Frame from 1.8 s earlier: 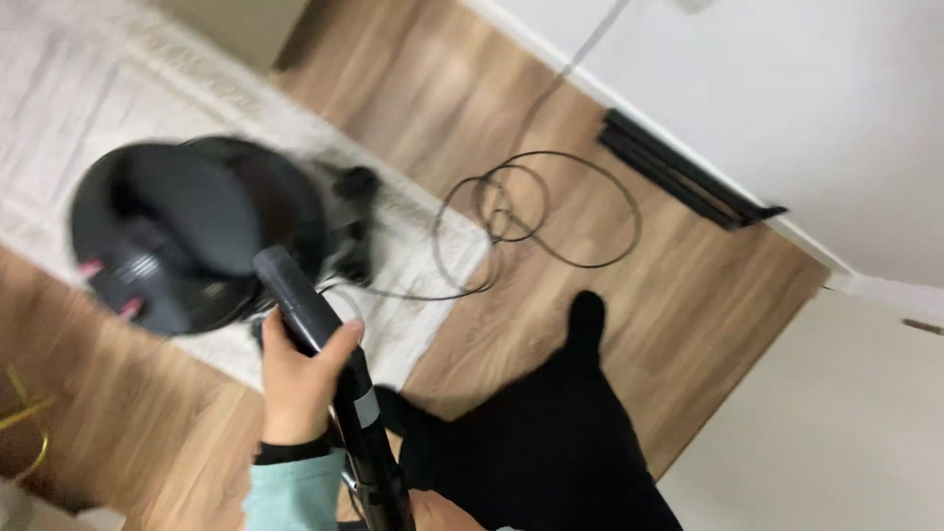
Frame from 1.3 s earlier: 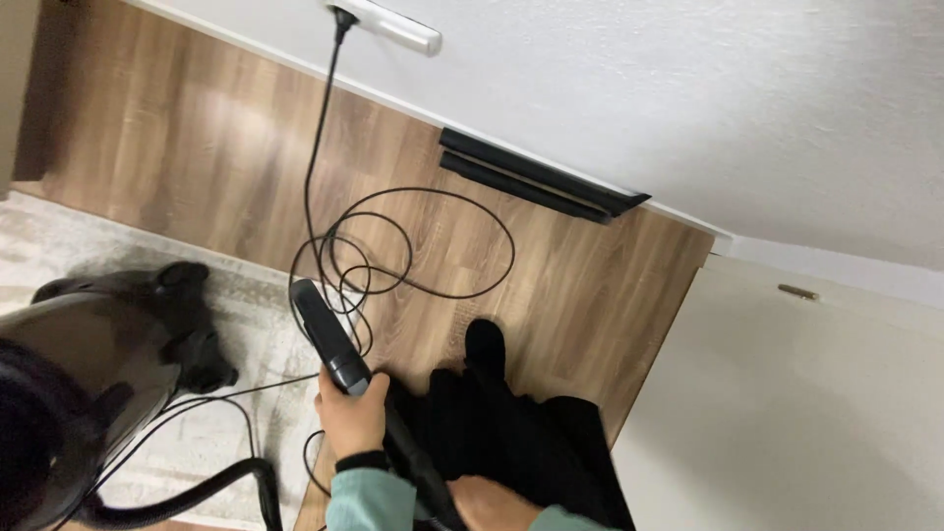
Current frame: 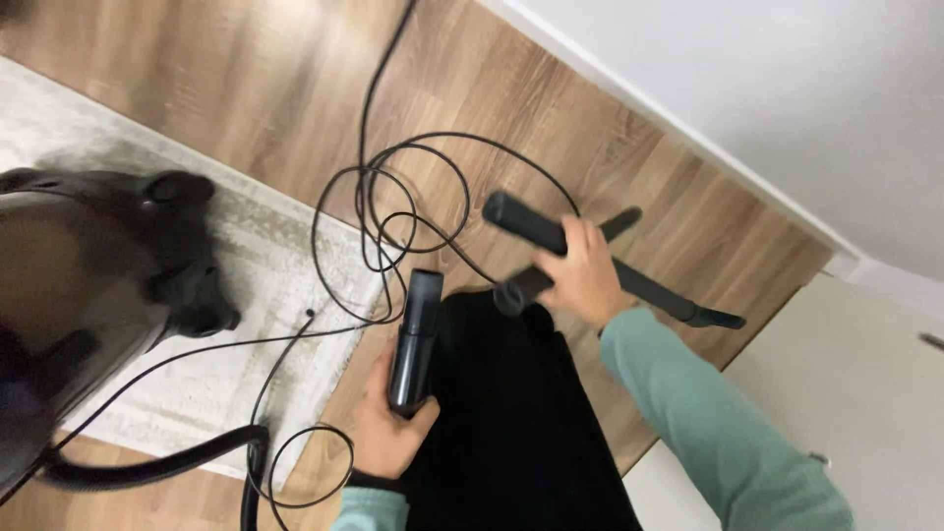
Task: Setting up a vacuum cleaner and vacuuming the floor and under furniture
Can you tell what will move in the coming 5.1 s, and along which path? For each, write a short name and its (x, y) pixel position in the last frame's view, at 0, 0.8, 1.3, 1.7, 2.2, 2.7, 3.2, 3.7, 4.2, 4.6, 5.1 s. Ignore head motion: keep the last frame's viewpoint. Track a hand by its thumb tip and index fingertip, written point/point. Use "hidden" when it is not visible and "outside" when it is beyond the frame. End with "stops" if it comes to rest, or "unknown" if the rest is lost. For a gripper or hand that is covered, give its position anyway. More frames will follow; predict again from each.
black vacuum hose with handle: (413, 354) outside outside outside outside outside outside outside outside outside outside
plain black extension tube: (568, 263) hidden hidden hidden hidden outside outside outside outside outside outside
black extension tube with nozzle: (612, 268) hidden hidden hidden hidden hidden hidden hidden hidden outside outside
left hand: (431, 405)/(393, 342) outside outside outside outside outside outside outside outside outside outside

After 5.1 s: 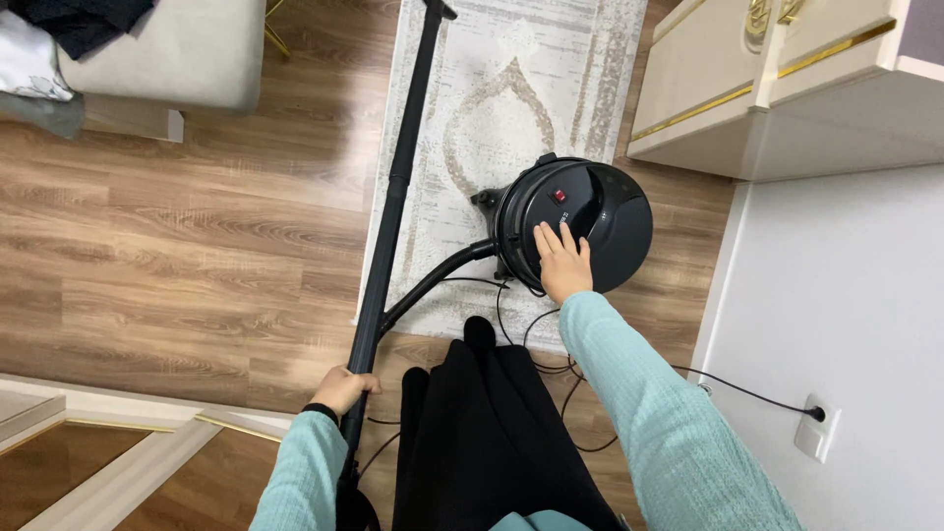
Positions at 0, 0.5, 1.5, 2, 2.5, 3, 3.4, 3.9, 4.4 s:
black vacuum hose with handle: (348, 479) (357, 478) (253, 348) (234, 383) (82, 352) outside outside outside outside
plain black extension tube: (378, 280) (386, 263) outside (2, 402) outside outside outside outside outside
black extension tube with nozzle: (417, 89) (422, 72) outside outside outside outside outside outside outside
left hand: (377, 388)/(369, 387) (383, 378)/(378, 380) outside (86, 356)/(93, 365) outside/(24, 293) outside outside outside outside
right hand: (547, 261)/(537, 231) (536, 261)/(531, 233) (326, 360)/(291, 320) (280, 414)/(257, 376) (77, 397)/(43, 335) outside outside outside outside

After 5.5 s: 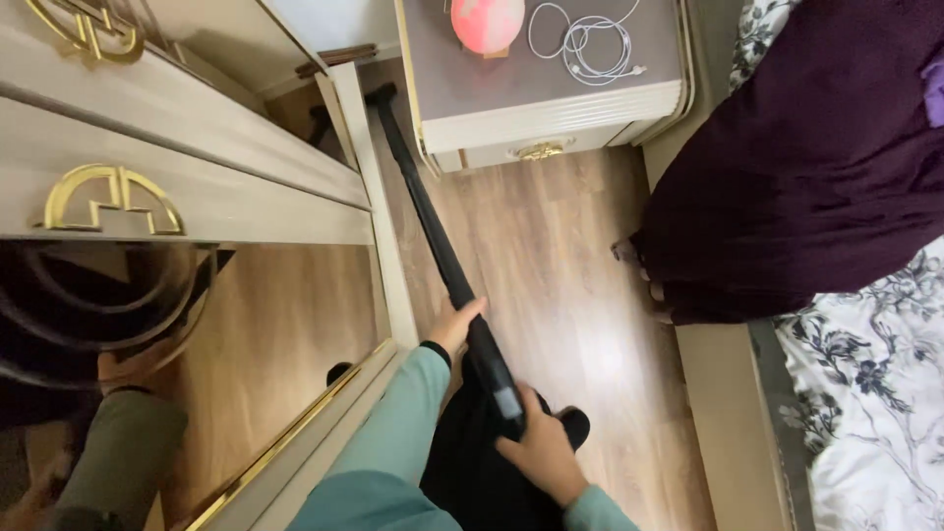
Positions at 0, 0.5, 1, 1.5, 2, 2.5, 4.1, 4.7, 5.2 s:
black vacuum hose with handle: (500, 388) (425, 370) (473, 406) (442, 395) (492, 460) (488, 481) outside (472, 328) (491, 356)
plain black extension tube: (443, 251) (398, 244) (430, 250) (412, 246) (441, 273) (433, 277) (549, 373) (431, 233) (432, 210)
black extension tube with nozzle: (397, 140) (372, 121) (393, 120) (384, 106) (397, 140) (387, 119) (474, 271) (395, 139) (403, 130)
mirrored wardrobe door with gold handle: (192, 302) (181, 305) (225, 308) stops
left hand: (479, 294)/(479, 307) (396, 249)/(374, 248) (291, 189)/(278, 151) (437, 241)/(409, 239) (461, 299)/(435, 268) (454, 304)/(435, 272) (572, 377)/(546, 357) (437, 237)/(443, 247) (454, 229)/(458, 237)
right hand: (504, 441)/(512, 378) (420, 424)/(436, 374) (468, 447)/(489, 396) (427, 442)/(456, 385) unknown

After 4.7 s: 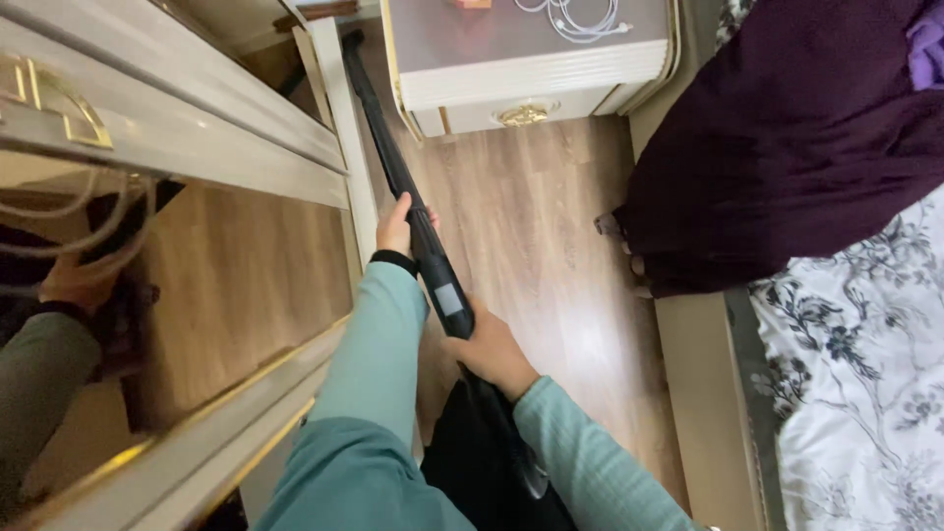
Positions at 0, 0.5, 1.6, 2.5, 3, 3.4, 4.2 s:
black vacuum hose with handle: (444, 289) (459, 310) (561, 116) (455, 140) (453, 157) (616, 147) (638, 185)
plain black extension tube: (403, 189) (400, 157) (425, 193) (427, 205) (434, 205) (449, 234) (542, 234)
black extension tube with nozzle: (364, 86) (368, 68) (384, 48) (377, 66) (388, 75) (412, 122) (472, 126)
left hand: (412, 198)/(419, 210) (427, 185)/(431, 194) (441, 214)/(452, 223) (439, 213)/(435, 222) (457, 211)/(451, 220) (470, 239)/(470, 244) (579, 257)/(567, 254)
right hand: (441, 345)/(456, 304) (480, 383)/(477, 315) (547, 139)/(575, 133) (457, 175)/(471, 149) (472, 189)/(476, 156) (588, 174)/(611, 166) (637, 212)/(651, 199)

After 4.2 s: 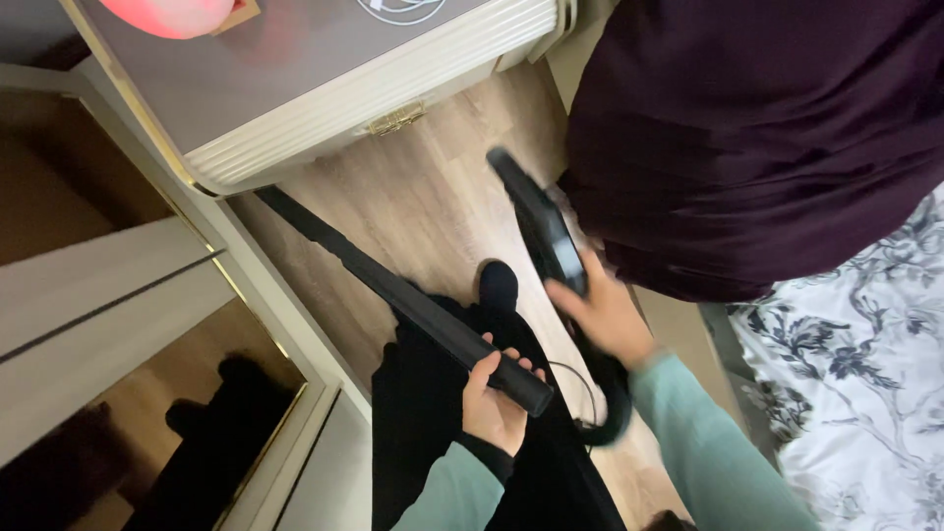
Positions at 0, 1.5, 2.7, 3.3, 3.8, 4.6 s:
black vacuum hose with handle: (549, 236) (569, 518) outside outside outside outside
plain black extension tube: (443, 327) (426, 386) (515, 405) (576, 513) (554, 472) (715, 472)
black extension tube with nozzle: (299, 218) (320, 286) (360, 293) (474, 417) (510, 414) (730, 392)
dark purple garment: (745, 140) (766, 194) outside hidden hidden hidden
left hand: (493, 353)/(483, 338) (483, 404)/(478, 413) (603, 440)/(591, 445) outside (578, 451)/(576, 458) (726, 504)/(688, 458)
right hand: (551, 286)/(571, 245) (678, 310)/(691, 298) (744, 502)/(730, 499) outside outside outside

